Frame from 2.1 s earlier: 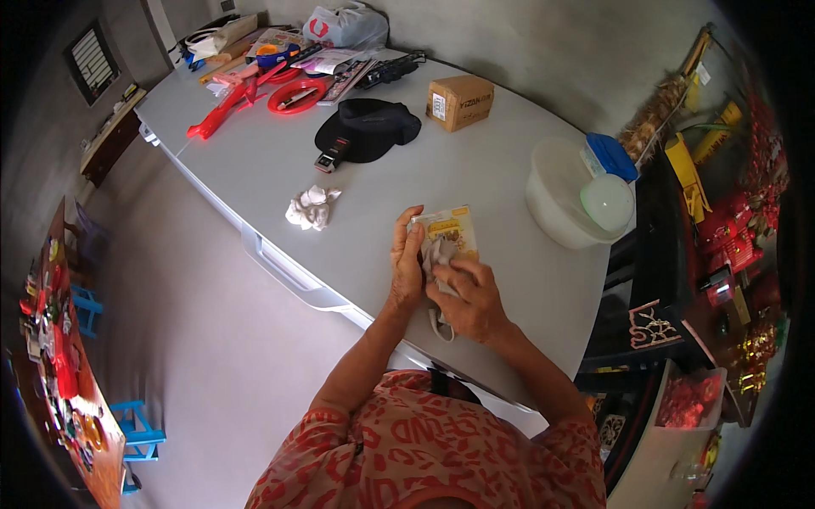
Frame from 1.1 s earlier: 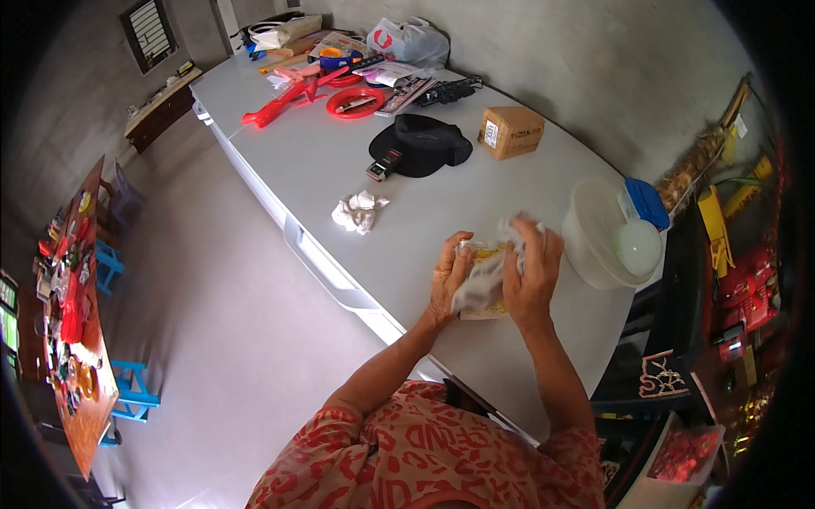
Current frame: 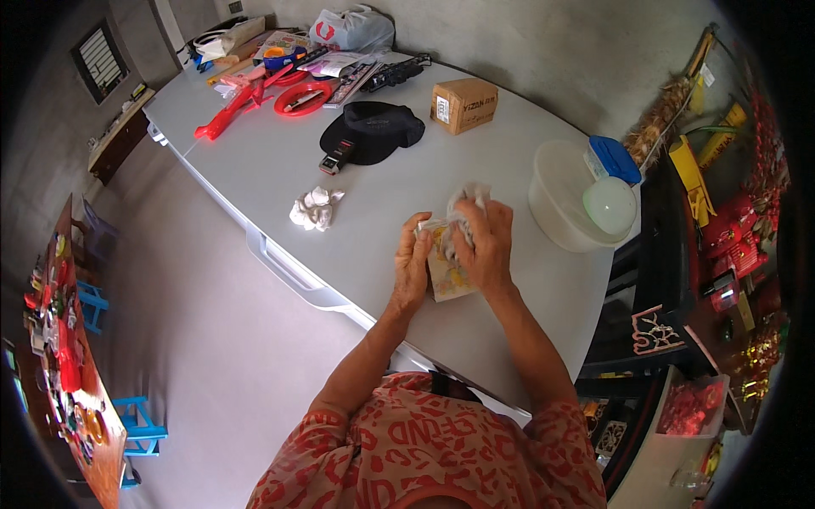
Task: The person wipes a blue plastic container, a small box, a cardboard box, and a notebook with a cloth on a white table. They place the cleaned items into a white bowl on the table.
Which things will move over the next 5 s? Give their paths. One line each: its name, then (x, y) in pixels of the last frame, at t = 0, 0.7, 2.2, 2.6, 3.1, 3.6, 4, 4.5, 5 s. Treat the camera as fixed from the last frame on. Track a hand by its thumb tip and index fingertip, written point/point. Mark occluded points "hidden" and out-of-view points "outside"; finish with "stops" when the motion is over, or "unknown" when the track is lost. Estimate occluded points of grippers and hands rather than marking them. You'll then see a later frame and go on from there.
small yellow printed box: (446, 263) (404, 255) (421, 274) (402, 303) (383, 283) (380, 281) (371, 276) (381, 288) (388, 278)
grey-white wiping cloth: (465, 216) (426, 272) (441, 252) (402, 268) (397, 254) (410, 277) (394, 271) (426, 285) (454, 308)
left hand: (422, 231)/(428, 216) (386, 242)/(400, 222) (404, 252)/(416, 224) (393, 266)/(416, 239) (358, 253)/(394, 230) (348, 257)/(373, 216) (339, 255)/(365, 218) (341, 265)/(379, 226) (338, 255)/(375, 222)
right hand: (457, 233)/(458, 211) (433, 291)/(424, 273) (444, 262)/(446, 238) (409, 293)/(400, 272) (408, 268)/(403, 250) (417, 278)/(416, 251) (390, 285)/(380, 248) (418, 301)/(410, 263) (450, 303)/(436, 267)

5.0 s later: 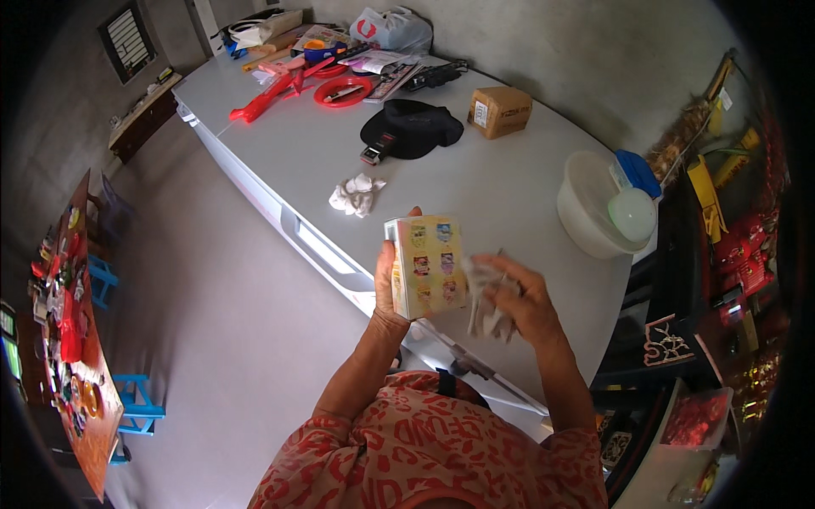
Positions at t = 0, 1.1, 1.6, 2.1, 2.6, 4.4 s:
small yellow printed box: (427, 265) (432, 236) (449, 235) (467, 241) (469, 251) (647, 148)
grey-white wiping cloth: (489, 296) (458, 252) (466, 256) (517, 240) (502, 242) (526, 279)
left hand: (382, 237)/(417, 211) (423, 235)/(418, 205) (444, 243)/(435, 205) (472, 275)/(459, 225) (468, 283)/(464, 234) (640, 147)/(628, 142)
right hand: (486, 291)/(475, 257) (458, 268)/(459, 225) (465, 278)/(461, 239) (510, 251)/(508, 218) (506, 248)/(493, 220) (523, 288)/(529, 265)

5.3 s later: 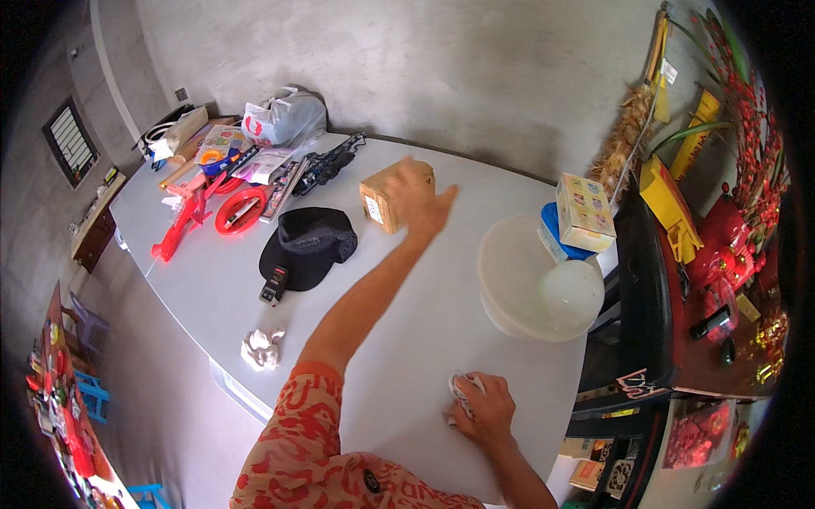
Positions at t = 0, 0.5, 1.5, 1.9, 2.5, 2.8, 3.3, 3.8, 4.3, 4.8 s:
grey-white wiping cloth: (461, 394) (465, 397) (400, 376) (342, 407) (444, 344) (389, 431) (452, 363) (384, 415) (426, 369) (428, 362)
brown cardboard box: (395, 195) (407, 199) (378, 394) (394, 371) (395, 371) (409, 373) (412, 385) (419, 384) (413, 390) (413, 391)
left hand: (453, 190)/(408, 157) (416, 211)/(375, 184) (365, 402)/(343, 375) (364, 391)/(342, 366) (401, 400)/(360, 368) (414, 414)/(368, 368) (419, 425)/(368, 377) (424, 430)/(380, 387) (420, 424)/(381, 382) (421, 424)/(379, 378)
right hand: (458, 402)/(460, 381) (468, 400)/(466, 378) (405, 370)/(395, 354) (352, 422)/(333, 408) (446, 339)/(446, 316) (402, 435)/(383, 422) (458, 361)/(449, 340) (391, 412)/(376, 399) (422, 359)/(413, 348) (430, 351)/(420, 336)

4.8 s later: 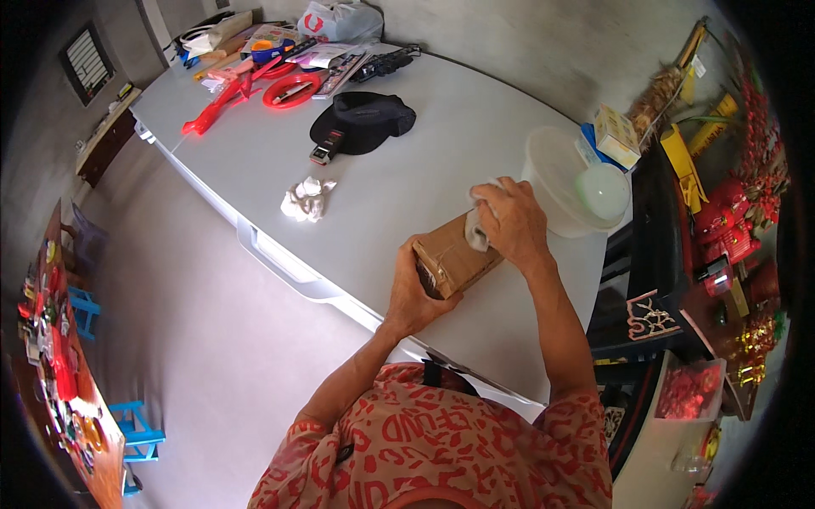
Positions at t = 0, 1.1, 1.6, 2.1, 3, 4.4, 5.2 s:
grey-white wiping cloth: (480, 219) (503, 272) (500, 269) (411, 318) (387, 278) (463, 265) (485, 261)
brown cardboard box: (456, 255) (462, 244) (442, 273) (415, 274) (409, 276) (412, 294) (435, 324)
left hand: (459, 293)/(426, 237) (465, 253)/(462, 223) (433, 290)/(394, 256) (400, 314)/(366, 273) (380, 293)/(384, 271) (409, 302)/(373, 273) (430, 356)/(394, 276)
right hand: (484, 207)/(476, 194) (507, 279)/(496, 254) (499, 272)/(480, 252) (413, 323)/(395, 307) (395, 313)/(375, 296) (464, 273)/(453, 235) (490, 265)/(466, 233)

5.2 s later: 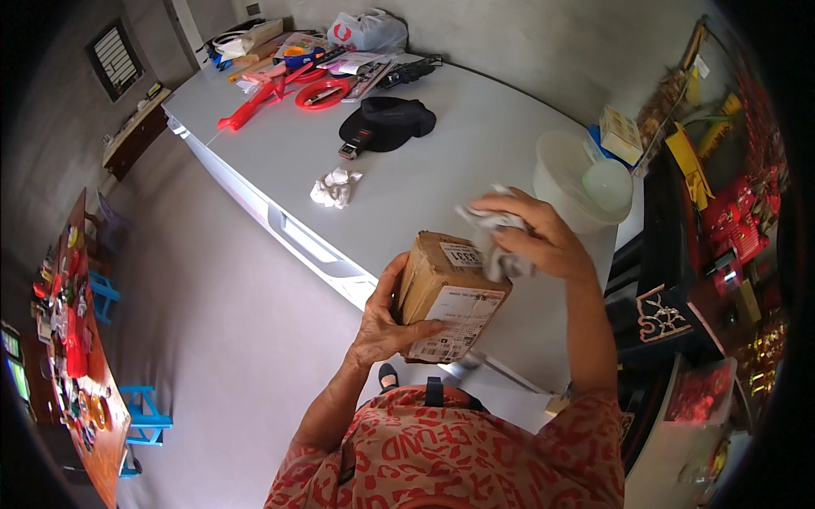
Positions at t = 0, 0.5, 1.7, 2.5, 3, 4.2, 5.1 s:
grey-white wiping cloth: (494, 235) (511, 242) (446, 253) (461, 251) (451, 269) (485, 247) (494, 237)
brown cardboard box: (448, 298) (447, 290) (414, 232) (407, 238) (402, 237) (449, 241) (443, 220)
left hand: (442, 329)/(413, 253) (437, 312)/(407, 248) (398, 235)/(398, 230) (378, 240)/(412, 225) (372, 240)/(409, 226) (420, 275)/(400, 207) (446, 246)/(439, 199)
right hand: (499, 239)/(477, 210) (515, 237)/(497, 218) (437, 289)/(429, 269) (454, 271)/(466, 233) (450, 289)/(455, 245) (493, 268)/(483, 245) (496, 268)/(494, 234)

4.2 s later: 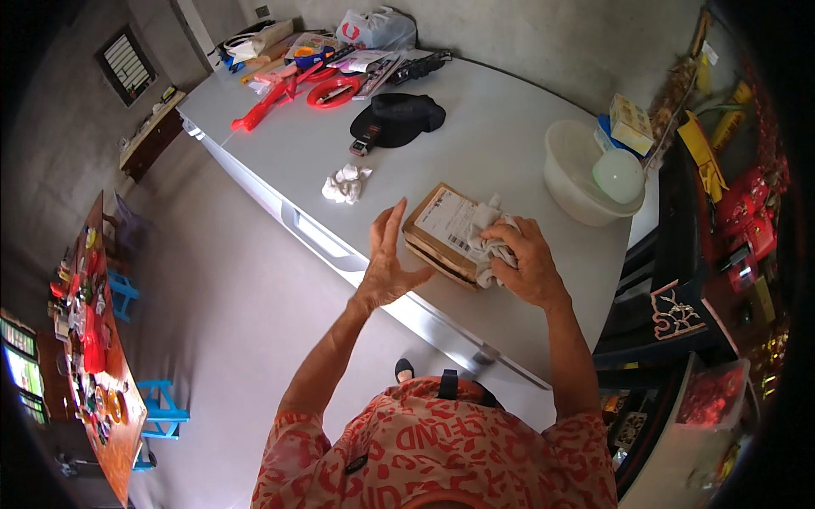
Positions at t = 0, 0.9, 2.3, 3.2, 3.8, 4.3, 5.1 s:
grey-white wiping cloth: (490, 239) (496, 229) (459, 256) (547, 212) (546, 216) (542, 231) (512, 232)
brown cardboard box: (455, 234) (448, 214) (411, 213) (570, 121) (582, 123) stops
left hand: (427, 269)/(405, 202) (449, 239)/(444, 193) (366, 209)/(415, 213) (573, 105)/(574, 129) (585, 99)/(586, 124) (508, 144)/(490, 128) (377, 155)/(360, 140)
right hand: (498, 261)/(488, 238) (499, 261)/(494, 226) (455, 229)/(438, 227) (557, 201)/(568, 180) (553, 212)/(564, 185) (547, 225)/(551, 198) (518, 226)/(526, 211)

